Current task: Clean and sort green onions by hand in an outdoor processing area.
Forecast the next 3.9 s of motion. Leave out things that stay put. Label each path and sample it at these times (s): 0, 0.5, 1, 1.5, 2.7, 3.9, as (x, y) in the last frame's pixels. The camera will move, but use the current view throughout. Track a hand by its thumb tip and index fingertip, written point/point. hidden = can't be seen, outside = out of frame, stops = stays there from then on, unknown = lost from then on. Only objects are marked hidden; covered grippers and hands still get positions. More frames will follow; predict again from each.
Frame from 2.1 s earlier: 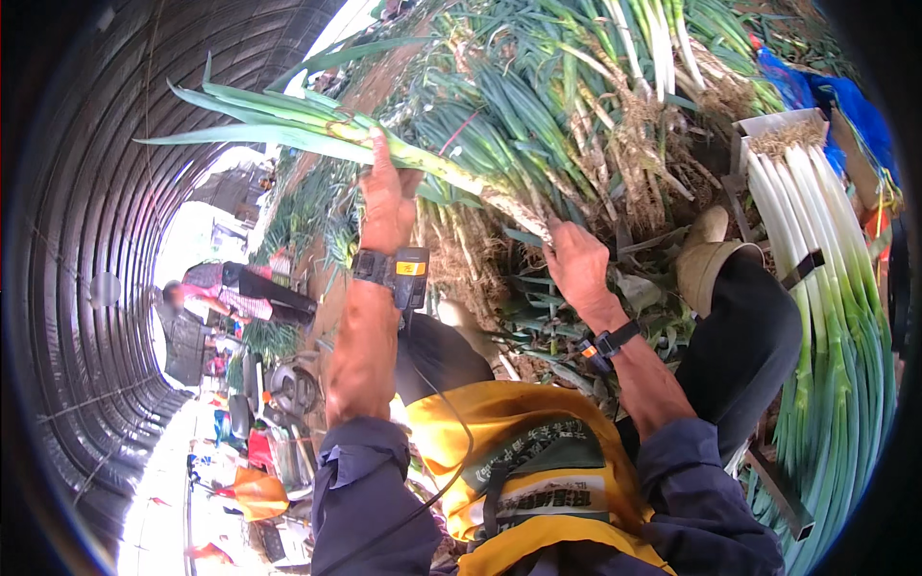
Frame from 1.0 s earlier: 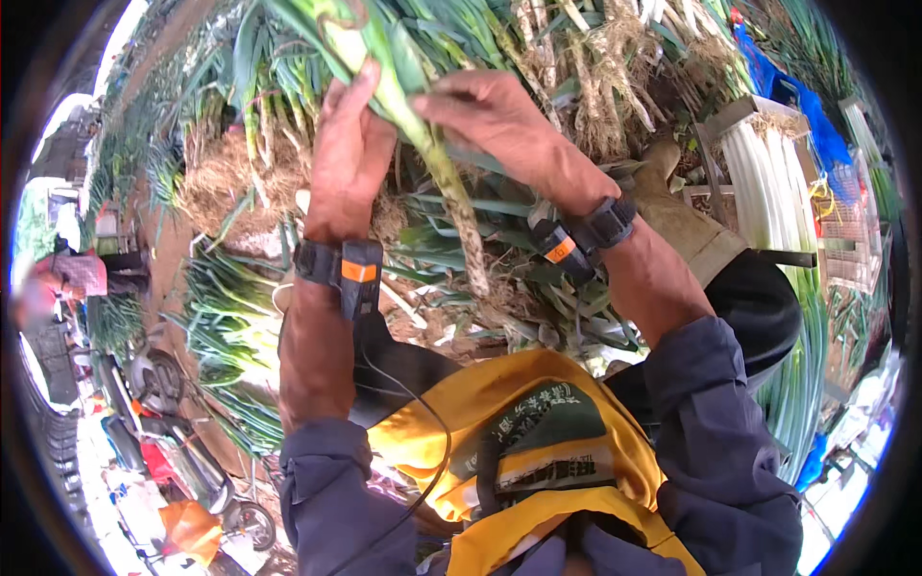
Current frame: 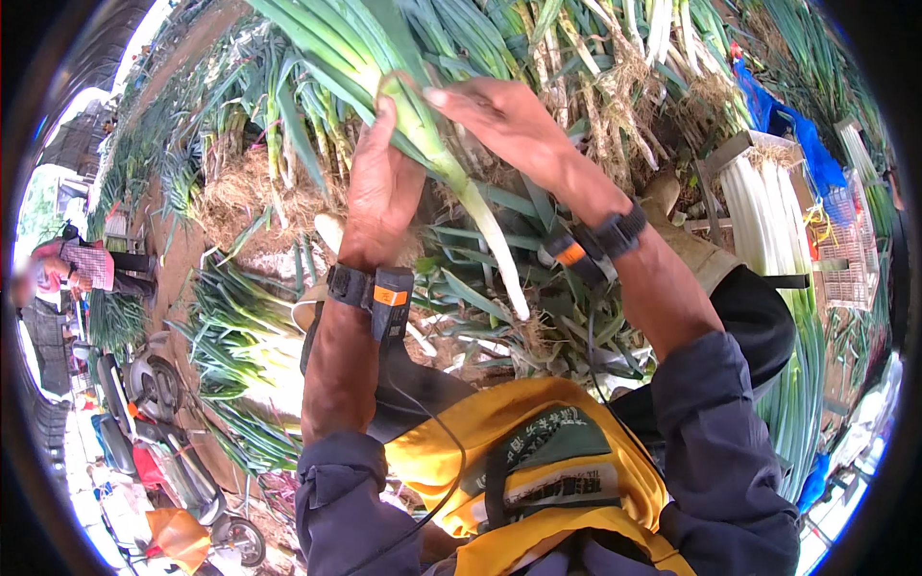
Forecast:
long green onion with roots: (428, 144) (425, 145) (419, 150) (385, 148) (440, 160) (374, 182)
left hand: (387, 101)/(406, 85) (359, 104)/(390, 86) (334, 93)/(377, 73) (282, 118)/(372, 80) (387, 95)/(400, 88) (315, 84)/(337, 78)
right hand: (434, 104)/(436, 100) (455, 128)/(456, 153) (576, 274)/(580, 257) (444, 179)/(446, 179) (459, 152)/(464, 163) (501, 293)/(487, 278)

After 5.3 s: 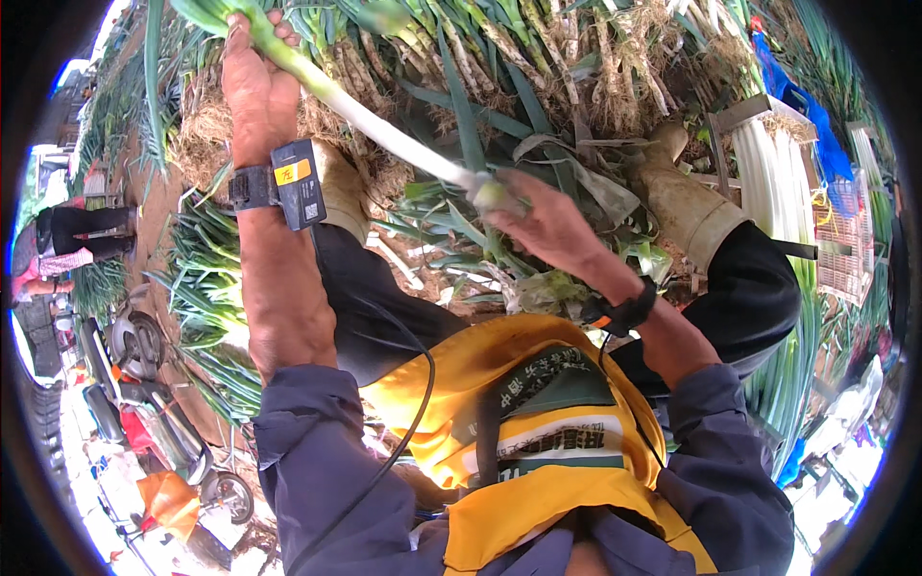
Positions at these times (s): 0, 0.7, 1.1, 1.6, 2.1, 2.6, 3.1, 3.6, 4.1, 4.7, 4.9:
long green onion with roots: (324, 86) (334, 67) (322, 60) (392, 37) (421, 43) (352, 63) (405, 51) (360, 53) (347, 58) (337, 83) (334, 80)
pale strip of onion skin: hidden hidden hidden hidden (436, 62) (751, 94) hidden hidden hidden hidden hidden
left hand: (236, 20)/(257, 12) (249, 49)/(270, 38) (244, 31)/(271, 26) (360, 4)/outside (404, 3)/outside (307, 17)/(272, 18) (353, 3)/outside (285, 8)/outside (258, 25)/(270, 14) (240, 17)/(231, 11) (241, 15)/(233, 8)
right hand: (496, 215)/(498, 180) (616, 261)/(610, 252) (646, 223)/(637, 205) (438, 65)/(446, 36) (445, 80)/(459, 68) (773, 110)/(776, 95) (485, 84)/(481, 53) (623, 92)/(609, 94) (627, 121)/(630, 104) (516, 228)/(519, 218) (563, 279)/(557, 266)

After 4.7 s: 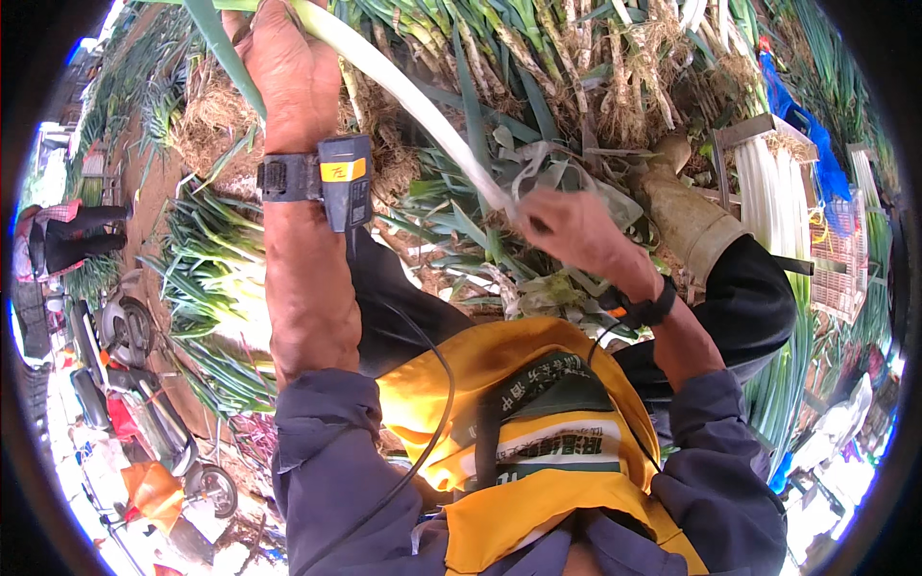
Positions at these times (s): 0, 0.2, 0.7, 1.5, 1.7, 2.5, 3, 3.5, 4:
long green onion with roots: (367, 60) (363, 58) (388, 44) (386, 52) (387, 61) (379, 61) (404, 37) (396, 30) (401, 53)
left hand: outside outside outside (329, 13)/(325, 9) (345, 21)/(337, 13) (360, 21)/(358, 9) outside (296, 10)/(303, 6) (329, 3)/outside
right hand: (528, 225)/(531, 215) (568, 281)/(563, 267) (492, 153)/(500, 143) (513, 167)/(508, 156) (509, 179)/(504, 170) (532, 238)/(538, 225) (563, 250)/(575, 245) (539, 182)/(562, 140) (517, 233)/(530, 222)

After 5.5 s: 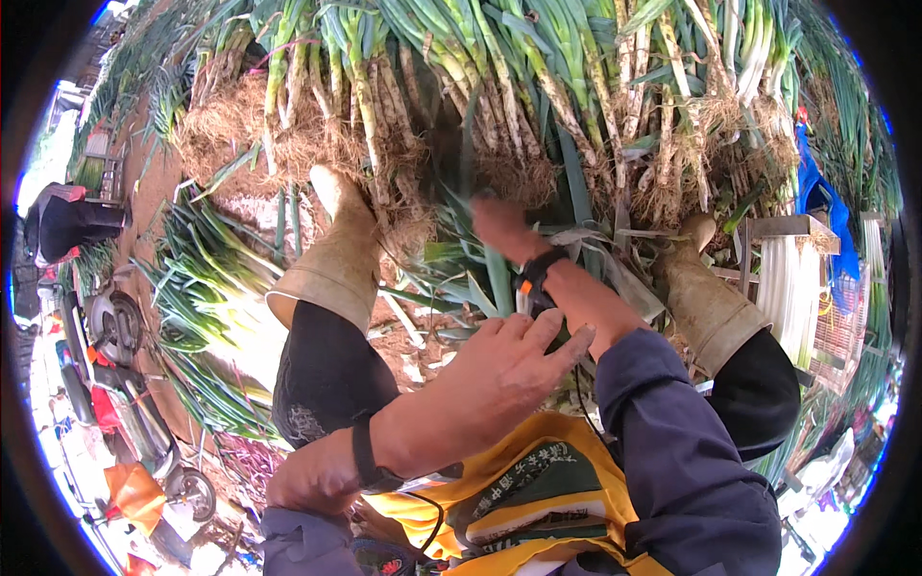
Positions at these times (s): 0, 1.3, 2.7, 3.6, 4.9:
green onion with dirty stalk: (555, 94) (515, 86) (614, 62) hidden hidden
left hand: (531, 377)/(577, 329) (520, 387)/(559, 342) (524, 383)/(565, 337) (530, 386)/(569, 344) (549, 358)/(566, 326)
right hand: (469, 229)/(478, 222) (567, 137)/(568, 122) (615, 138)/(609, 117) (524, 157)/(533, 157) (540, 235)/(527, 211)

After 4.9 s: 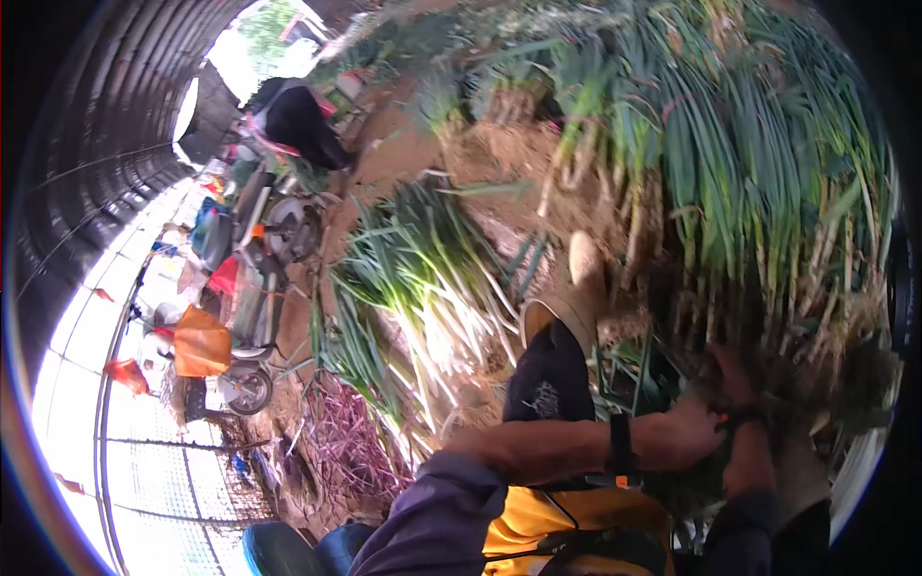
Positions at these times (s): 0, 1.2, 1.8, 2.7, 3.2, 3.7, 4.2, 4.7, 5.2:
thick green onion with broad leaves: hidden (774, 302) (837, 410) (674, 318) (712, 309) (754, 306) (772, 289) (742, 250) (755, 279)
left hand: (684, 456)/(707, 438) (743, 357)/(742, 325) (790, 287)/(798, 298) (681, 230)/(669, 211) (714, 250)/(702, 222) (757, 264)/(762, 229) (790, 245)/(791, 217) (751, 204)/(740, 173) (762, 241)/(753, 195)
right hand: (712, 369)/(712, 346) (780, 412)/(798, 365) unknown

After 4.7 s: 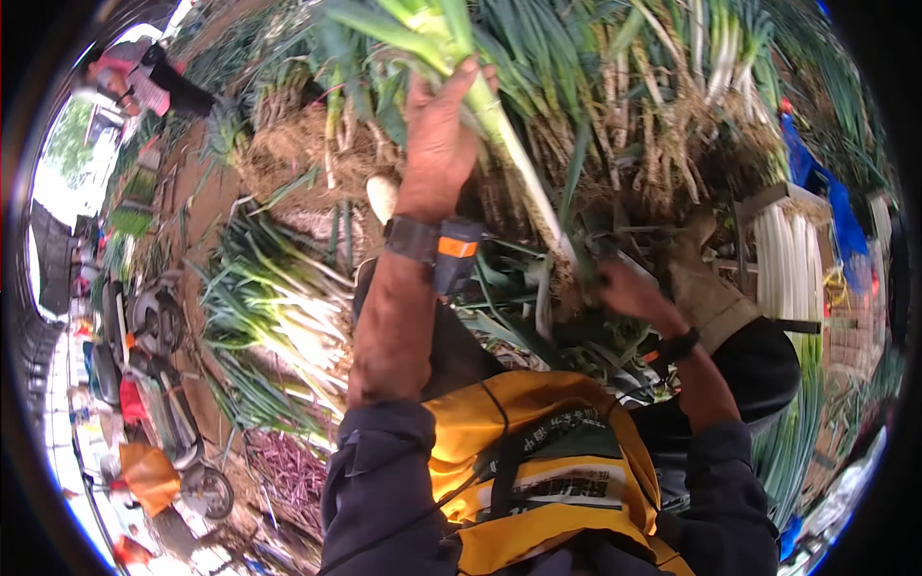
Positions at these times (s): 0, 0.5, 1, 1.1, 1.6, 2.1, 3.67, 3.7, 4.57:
thick green onion with broad leaves: (487, 112) (523, 131) (527, 126) (509, 126) (500, 123) (541, 132) (484, 156) (475, 158) (437, 125)
long outer onion leaf: hidden hidden hidden hidden hidden (469, 64) (537, 119) (528, 125) (586, 183)
left hand: (472, 69)/(456, 50) (511, 95)/(488, 63) (518, 87)/(494, 54) (498, 83)/(471, 53) (493, 87)/(459, 59) (498, 89)/(500, 70) (461, 98)/(449, 87) (455, 97)/(443, 87) (361, 62)/(358, 58)
right hand: (603, 292)/(602, 280) (553, 150)/(554, 137) (535, 213)/(544, 205) (541, 256)/(549, 249) (558, 238)/(572, 198) (546, 167)/(557, 122) (579, 164)/(574, 159) (582, 178)/(576, 173) (564, 262)/(582, 231)

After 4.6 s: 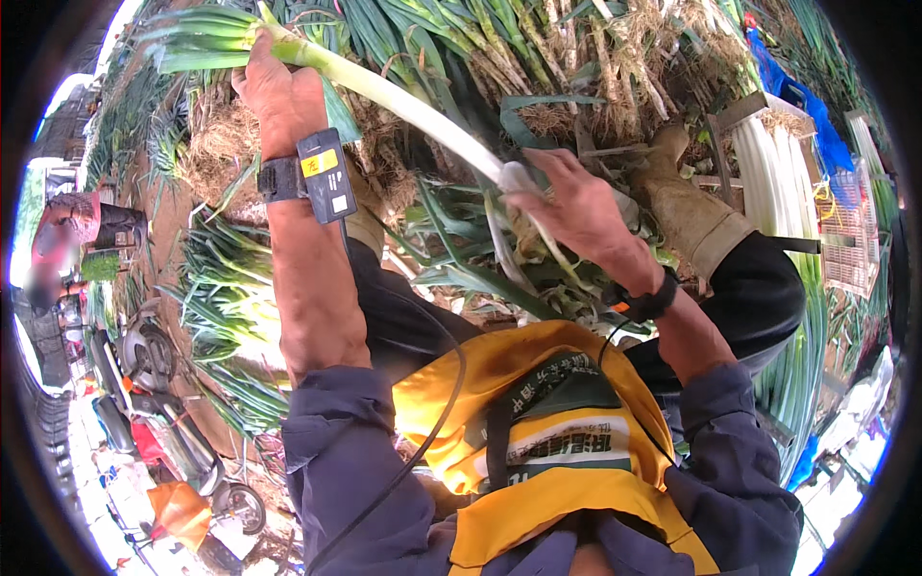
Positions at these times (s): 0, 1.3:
thick green onion with broad leaves: (353, 78) (384, 81)
left hand: (257, 37)/(256, 34) (273, 52)/(280, 51)
right hand: (519, 195)/(535, 157) (533, 210)/(530, 179)

